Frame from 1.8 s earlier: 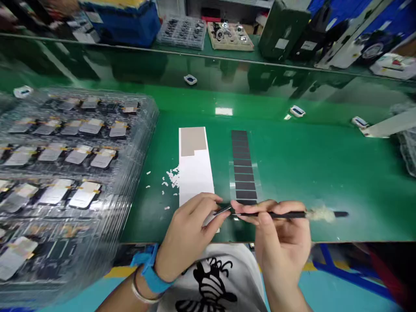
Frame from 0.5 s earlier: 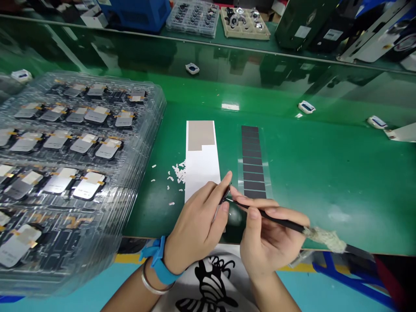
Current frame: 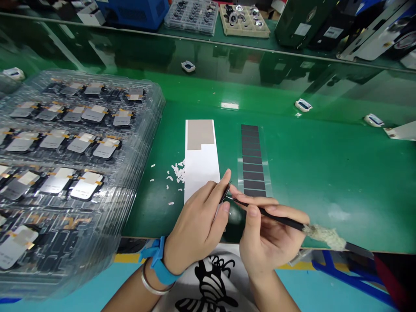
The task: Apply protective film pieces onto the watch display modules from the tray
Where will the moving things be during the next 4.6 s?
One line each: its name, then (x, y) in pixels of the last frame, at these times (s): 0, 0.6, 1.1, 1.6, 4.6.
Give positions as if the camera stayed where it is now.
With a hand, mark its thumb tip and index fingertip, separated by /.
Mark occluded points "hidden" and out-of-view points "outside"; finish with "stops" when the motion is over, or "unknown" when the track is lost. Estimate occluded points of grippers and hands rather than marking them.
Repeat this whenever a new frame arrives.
watch display module: (224, 194) (223, 194) (223, 194) (222, 195) (61, 244)
left hand: (226, 202)/(233, 171) (224, 199)/(233, 170) (224, 201)/(232, 171) (223, 198)/(233, 175) (254, 243)/(251, 243)

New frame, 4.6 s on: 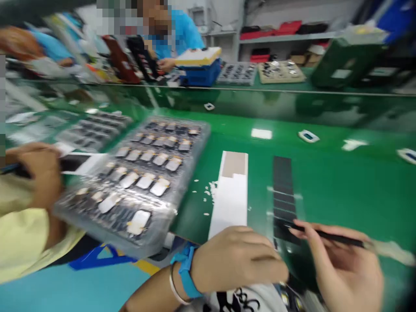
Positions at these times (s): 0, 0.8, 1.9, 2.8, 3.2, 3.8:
black tweezers with wrapped handle: hidden (339, 266) (353, 272) (333, 265) (332, 269) (335, 270)
watch display module: hidden (281, 244) (261, 229) (262, 222) (262, 224) (260, 227)
left hand: (284, 272)/(281, 274) (279, 260)/(278, 272) (262, 230)/(277, 222) (263, 228)/(278, 207) stops

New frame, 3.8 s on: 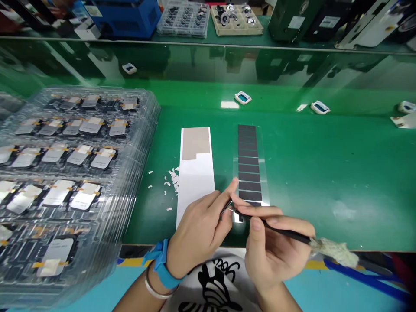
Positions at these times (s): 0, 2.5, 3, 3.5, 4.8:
black tweezers with wrapped handle: (296, 236) hidden hidden hidden (292, 216)
watch display module: (226, 208) (27, 246) stops
watch display module: (4, 234) (18, 236) (4, 241) outside (243, 236)
left hand: (229, 208)/(240, 179) outside/(11, 233) outside/(5, 237) outside (245, 240)/(243, 244)

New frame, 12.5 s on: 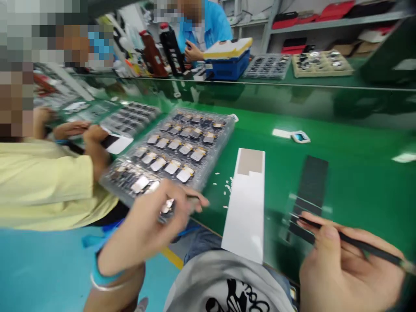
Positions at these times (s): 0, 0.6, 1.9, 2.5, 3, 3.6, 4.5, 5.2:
black tweezers with wrapped handle: (364, 247) (355, 253) (354, 254) (367, 256) (406, 294) (385, 283) (375, 283) (376, 285)
watch display module: (188, 201) (292, 226) (291, 237) (289, 235) (286, 221) (284, 218) stops
left hand: (189, 204)/(185, 210) (288, 233)/(288, 228) (290, 245)/(291, 247) (287, 244)/(290, 247) (281, 227)/(303, 213) (283, 224)/(299, 203) (281, 224)/(299, 204) (281, 222)/(302, 203)
right hand: (322, 222)/(348, 232) (314, 240)/(320, 239) (312, 241)/(320, 239) (325, 240)/(336, 244) (327, 248)/(352, 259) (316, 238)/(336, 249) (310, 240)/(332, 251) (307, 239)/(329, 250)

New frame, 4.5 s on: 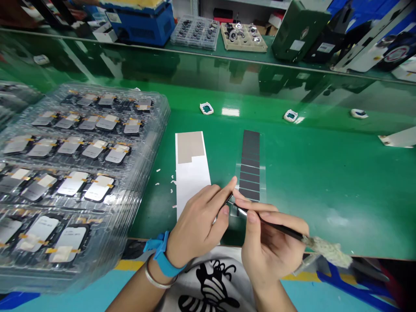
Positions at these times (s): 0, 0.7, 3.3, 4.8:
black tweezers with wrapped handle: (294, 234) (294, 235) (307, 203) (314, 221)
watch display module: hidden hidden (96, 284) (234, 217)
left hand: (228, 205)/(240, 179) (228, 202)/(242, 177) (149, 265)/(154, 265) (232, 218)/(242, 216)
right hand: (250, 213)/(266, 219) (249, 212)/(263, 219) (269, 195)/(279, 197) (276, 213)/(287, 215)

